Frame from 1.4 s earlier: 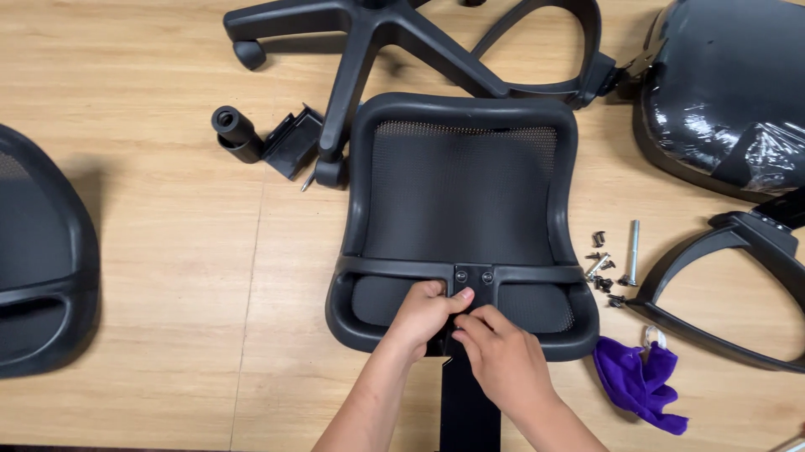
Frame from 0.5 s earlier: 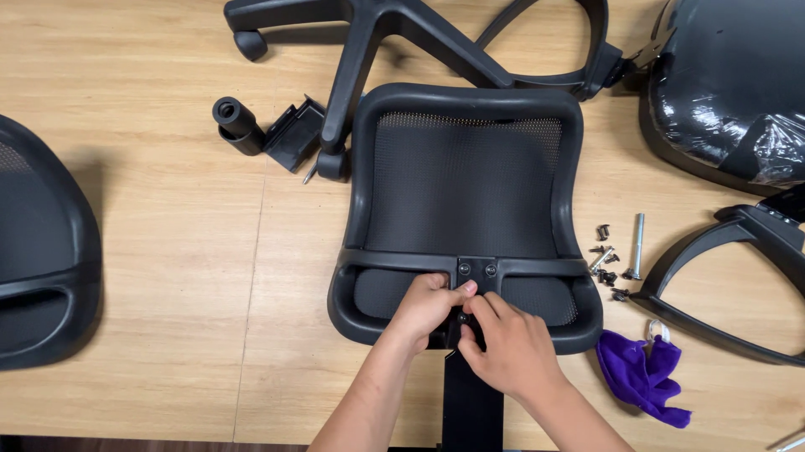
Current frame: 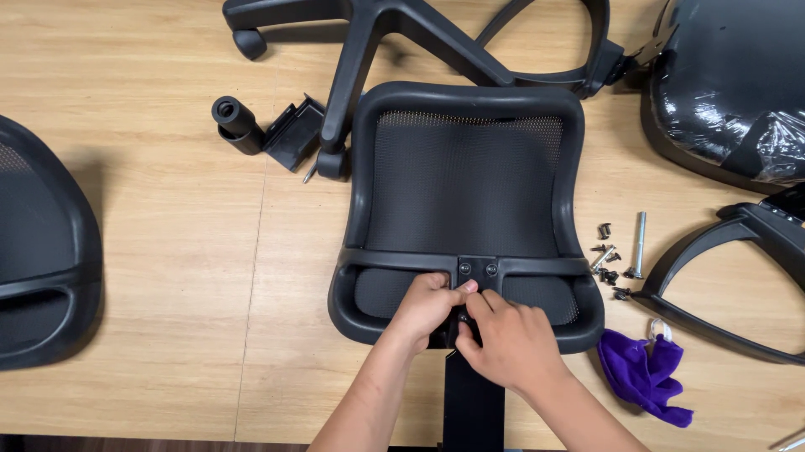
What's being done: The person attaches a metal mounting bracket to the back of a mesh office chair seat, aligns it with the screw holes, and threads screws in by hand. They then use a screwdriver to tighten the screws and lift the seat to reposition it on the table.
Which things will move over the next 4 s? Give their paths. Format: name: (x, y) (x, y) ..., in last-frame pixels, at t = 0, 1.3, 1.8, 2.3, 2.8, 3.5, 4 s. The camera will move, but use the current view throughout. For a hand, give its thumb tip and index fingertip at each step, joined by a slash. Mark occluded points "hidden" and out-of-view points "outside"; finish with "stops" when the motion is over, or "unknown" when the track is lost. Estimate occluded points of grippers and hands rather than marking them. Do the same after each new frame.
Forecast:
right hand: (460, 326)/(473, 307) (453, 325)/(476, 316) (451, 321)/(478, 325) (453, 322)/(476, 322) (451, 321)/(477, 314) (453, 321)/(476, 322) (451, 329)/(473, 315)

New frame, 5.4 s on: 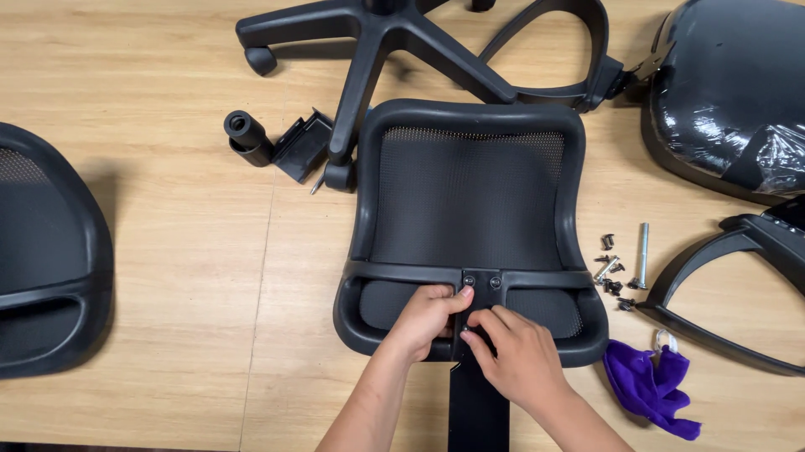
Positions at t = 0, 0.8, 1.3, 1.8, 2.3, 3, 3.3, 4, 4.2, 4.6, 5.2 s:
black mesh chair back with metal bracket: (470, 234) (466, 233) (469, 229) (476, 229) (479, 202) (478, 190) (478, 190) (488, 197) stops
left hand: (470, 285)/(476, 303) (465, 294)/(468, 309) (465, 296)/(464, 314) (477, 270)/(468, 289) (483, 220)/(476, 254) (485, 223)/(475, 240) (487, 224)/(472, 240) (541, 255)/(543, 234) (608, 316)/(613, 295) (718, 389)/(710, 368) outside
right hand: (464, 333)/(476, 324) (456, 337)/(466, 333) (488, 313)/(504, 314) (501, 283)/(507, 307) (507, 229)/(499, 259) (502, 232)/(498, 250) (504, 232)/(509, 242) (552, 287)/(556, 261) (594, 320)/(603, 293) (745, 367)/(752, 357) outside

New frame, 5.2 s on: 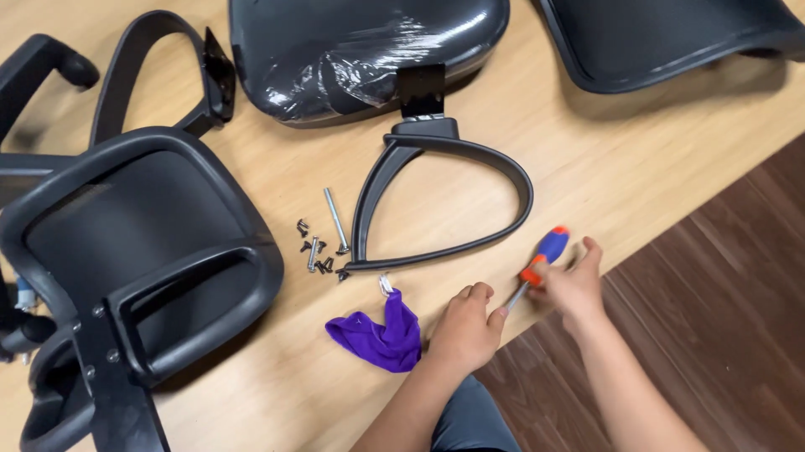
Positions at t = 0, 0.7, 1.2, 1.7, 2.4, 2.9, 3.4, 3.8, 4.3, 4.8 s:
orange and blue screwdriver: (535, 271) (226, 276) (88, 285) (53, 292) (46, 320) (64, 321) (56, 322) (65, 318) (24, 272) (28, 266)
left hand: (500, 311)/(489, 295) (220, 323)/(224, 307) (108, 320)/(113, 300) (67, 329)/(67, 309) (94, 332)/(102, 319) (103, 330)/(115, 318) (109, 333)/(114, 313) (108, 335)/(112, 315) (69, 288)/(69, 275) (71, 283)/(72, 269)
right hand: (539, 266)/(584, 240) (213, 272)/(214, 192) (43, 296)/(0, 211) (15, 304)/outside outside outside outside outside outside outside

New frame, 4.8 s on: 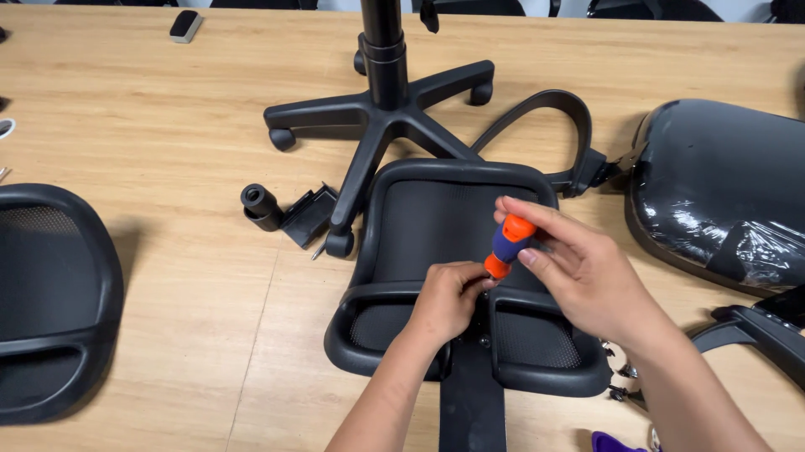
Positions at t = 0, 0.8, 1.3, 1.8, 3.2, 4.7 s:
orange and blue screwdriver: (501, 260) (499, 265) (506, 267) (503, 262) (468, 257) (475, 272)
left hand: (490, 282)/(496, 271) (505, 286)/(502, 274) (502, 282)/(504, 276) (499, 278)/(503, 275) (473, 276)/(475, 270) (474, 293)/(473, 284)
right hand: (522, 258)/(505, 202) (502, 258)/(507, 208) (501, 262)/(518, 217) (502, 256)/(508, 210) (480, 256)/(465, 196) (468, 264)/(477, 204)

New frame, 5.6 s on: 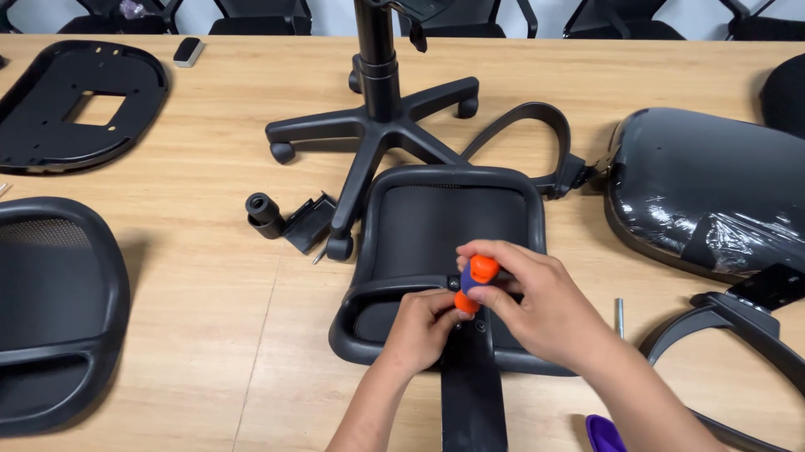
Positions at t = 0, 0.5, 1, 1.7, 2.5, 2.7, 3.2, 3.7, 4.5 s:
orange and blue screwdriver: (469, 296) (469, 289) (466, 288) (467, 291) (462, 289) (462, 287) (463, 283) (472, 309) (526, 400)
left hand: (469, 311)/(471, 304) (468, 306)/(473, 304) (468, 305)/(474, 304) (465, 303)/(472, 301) (467, 306)/(473, 301) (463, 304)/(470, 298) (463, 297)/(465, 291) (461, 329)/(455, 320) (487, 376)/(440, 338)
right hand: (469, 292)/(464, 250) (469, 283)/(469, 241) (462, 283)/(466, 243) (453, 282)/(488, 245) (463, 286)/(459, 236) (461, 282)/(473, 237) (469, 284)/(485, 232) (473, 308)/(467, 300) (516, 402)/(518, 390)

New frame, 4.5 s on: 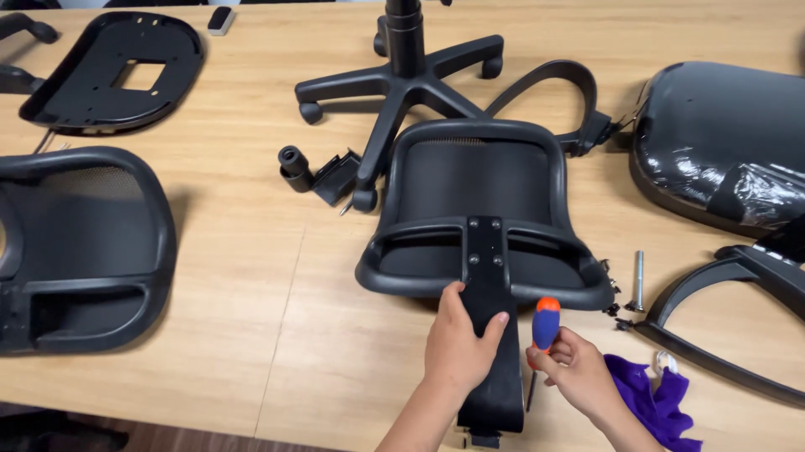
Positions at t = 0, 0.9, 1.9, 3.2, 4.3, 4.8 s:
black mesh chair back with metal bracket: (481, 216) (481, 223) (465, 242) (304, 215) (233, 212) (263, 221)
orange and blue screwdriver: (541, 349) (559, 378) stops
left hand: (503, 315)/(458, 284) (489, 312)/(455, 287) (428, 352)/(399, 295) (243, 313)/(242, 299) (228, 306)/(219, 297) (230, 314)/(220, 305)
right hand: (531, 350)/(533, 342) (588, 301)/(559, 296) (560, 321)/(551, 319) (170, 356)/(243, 287) unknown

